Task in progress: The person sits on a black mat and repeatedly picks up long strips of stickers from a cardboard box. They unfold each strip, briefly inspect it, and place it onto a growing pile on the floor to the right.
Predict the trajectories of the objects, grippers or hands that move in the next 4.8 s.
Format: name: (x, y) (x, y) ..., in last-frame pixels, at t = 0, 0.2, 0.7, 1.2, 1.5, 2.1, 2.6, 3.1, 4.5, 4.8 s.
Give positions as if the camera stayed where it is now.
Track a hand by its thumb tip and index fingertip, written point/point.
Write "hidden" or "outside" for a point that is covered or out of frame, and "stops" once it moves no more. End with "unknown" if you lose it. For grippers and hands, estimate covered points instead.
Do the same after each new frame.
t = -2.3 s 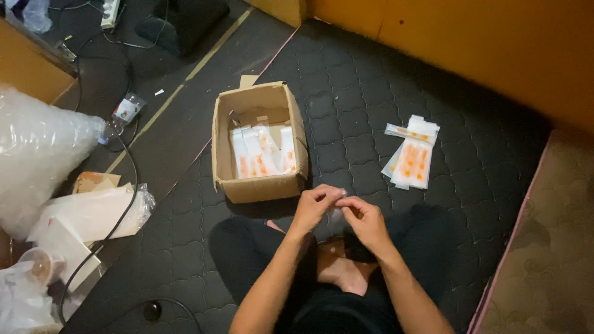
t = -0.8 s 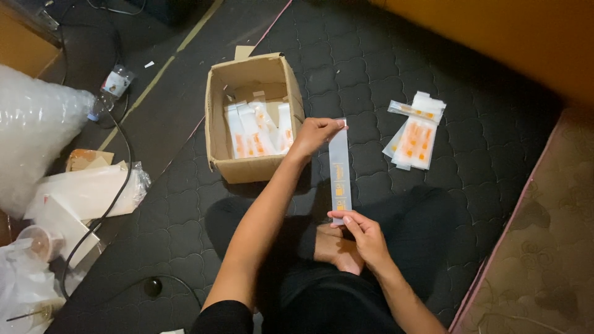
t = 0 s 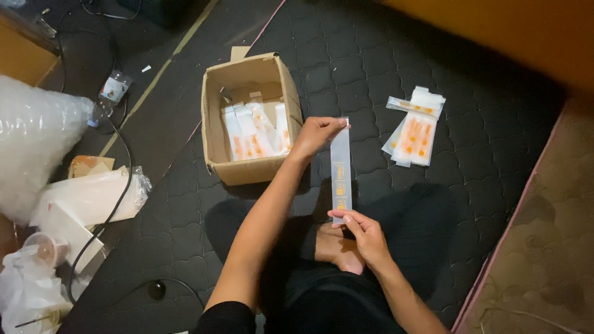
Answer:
translucent sticker strip with orange print: (341, 173) (341, 173) (344, 171) (350, 173) (328, 182) (336, 190) (334, 180) (333, 178) (338, 177) (334, 180)
left hand: (347, 122)/(346, 126) (348, 122)/(348, 128) (338, 127)/(339, 132) (306, 164)/(305, 162) (312, 186)/(316, 185) (322, 191)/(326, 192) (290, 185)/(294, 184) (291, 183)/(295, 182) (292, 176)/(293, 174) (293, 179)/(292, 173)
right hand: (344, 216)/(331, 209) (345, 217)/(332, 210) (350, 220)/(342, 212) (401, 186)/(398, 174) (340, 202)/(334, 189) (329, 204)/(320, 186) (376, 185)/(367, 168) (371, 174)/(376, 163) (368, 185)/(374, 166) (359, 185)/(371, 166)

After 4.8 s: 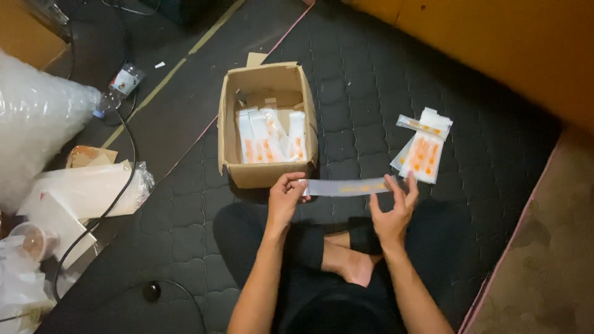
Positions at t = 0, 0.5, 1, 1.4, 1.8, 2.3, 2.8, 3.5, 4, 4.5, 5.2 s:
translucent sticker strip with orange print: (347, 187) (337, 207) (345, 235) (340, 182) (350, 180) (352, 184) (348, 189) (422, 157) (450, 148) (445, 148) (434, 148)
narrow folded sticker strip with orange print: (420, 127) (420, 127) (420, 127) (420, 127) (420, 127) (420, 127) (420, 127) (420, 127) (432, 128) (414, 118) (434, 126)
left hand: (306, 183)/(304, 177) (346, 193)/(335, 174) (356, 189)/(371, 193) (333, 127)/(345, 131) (345, 127)/(356, 128) (345, 132)/(353, 132) (346, 134)/(355, 135) (399, 125)/(384, 120) (422, 123)/(426, 112) (401, 123)/(398, 118) (420, 128)/(425, 116)
right hand: (371, 193)/(386, 176) (342, 205)/(334, 189) (344, 198)/(340, 210) (346, 212)/(333, 208) (355, 219)/(346, 211) (357, 220)/(350, 217) (363, 214)/(361, 202) (424, 158)/(424, 160) (449, 150)/(451, 148) (443, 149)/(449, 142) (431, 146)/(446, 147)

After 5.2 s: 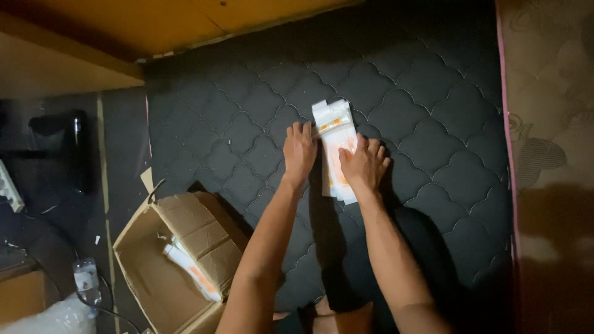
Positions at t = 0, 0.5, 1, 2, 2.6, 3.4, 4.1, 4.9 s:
translucent sticker strip with orange print and white tab: hidden hidden hidden (164, 309) (166, 319) (270, 328) (248, 330) (251, 326)
narrow folded sticker strip with orange print: (329, 126) (305, 158) stops
left hand: (316, 141)/(310, 128) (210, 235)/(198, 227) (222, 283)/(216, 278) (150, 292)/(158, 284) (139, 317)/(144, 309) outside outside outside
right hand: (340, 150)/(358, 136) (330, 175)/(334, 158) (167, 316)/(149, 311) (170, 323)/(143, 319) (192, 327)/(192, 310) outside/(234, 324) (284, 297)/(281, 283) (289, 292)/(286, 286)

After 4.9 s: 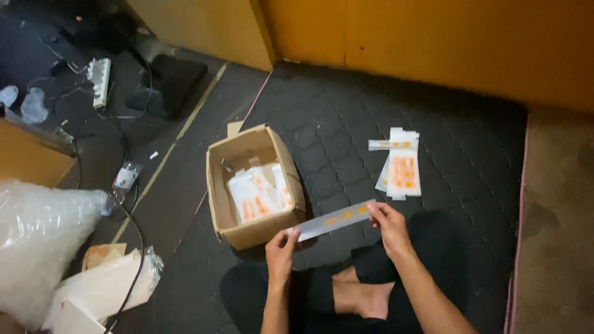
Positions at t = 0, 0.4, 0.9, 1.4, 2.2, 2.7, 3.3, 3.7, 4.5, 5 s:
translucent sticker strip with orange print and white tab: (334, 220) (342, 220) (357, 233) (349, 258) (335, 209) (337, 208) (337, 212) (348, 212) (372, 221) (350, 213)
left hand: (296, 232)/(300, 234) (304, 234)/(307, 233) (336, 245)/(339, 227) (337, 220)/(352, 217) (318, 163)/(331, 162) (322, 164)/(332, 164) (319, 167)/(329, 166) (309, 187)/(314, 186) (325, 233)/(326, 227) (306, 223)/(307, 220)
right hand: (371, 209)/(366, 208) (378, 206)/(373, 205) (357, 215)/(346, 216) (343, 230)/(337, 232) (347, 241)/(337, 240) (348, 240)/(339, 241) (350, 242)/(340, 240) (368, 234)/(366, 232) (328, 230)/(331, 242) (375, 205)/(369, 204)

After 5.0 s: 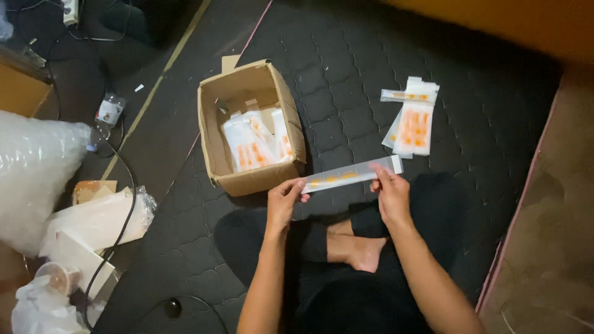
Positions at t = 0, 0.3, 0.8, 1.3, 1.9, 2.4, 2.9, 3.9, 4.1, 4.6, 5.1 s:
translucent sticker strip with orange print and white tab: (351, 174) (349, 175) (350, 173) (352, 172) (357, 190) (343, 212) (327, 174) (333, 172) (333, 174) (349, 206) (355, 221)
left hand: (302, 183)/(304, 179) (300, 184)/(302, 180) (300, 179)/(302, 175) (302, 177)/(302, 172) (327, 222)/(335, 209) (340, 174)/(352, 176) (310, 132)/(323, 126) (323, 127)/(336, 124) (322, 129)/(335, 126) (349, 187)/(352, 189) (331, 178)/(344, 167)
right hand: (378, 168)/(372, 166) (378, 168)/(371, 164) (380, 168)/(373, 165) (382, 167)/(374, 164) (365, 173)/(355, 170) (334, 194)/(329, 196) (341, 214)/(331, 214) (344, 215)/(333, 215) (342, 219)/(336, 227) (348, 225)/(340, 225) (356, 183)/(330, 191)

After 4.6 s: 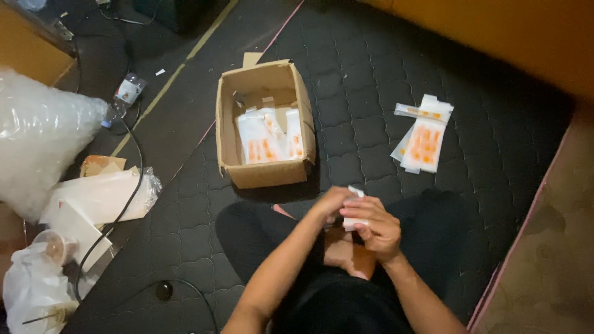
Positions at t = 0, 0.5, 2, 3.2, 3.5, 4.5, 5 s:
translucent sticker strip with orange print and white tab: (354, 210) (360, 223) (338, 178) (340, 176) (366, 195) (352, 187) (352, 185)
left hand: (355, 193)/(357, 196) (341, 179)/(354, 171) (335, 126)/(341, 132) (304, 173)/(304, 171) (329, 197)/(332, 197) (306, 186)/(307, 185) (307, 182)/(308, 181)
right hand: (354, 225)/(345, 225) (365, 186)/(339, 191) (358, 214)/(335, 220) (413, 199)/(406, 202) (336, 205)/(328, 202) (392, 180)/(379, 170) (394, 178)/(379, 169)

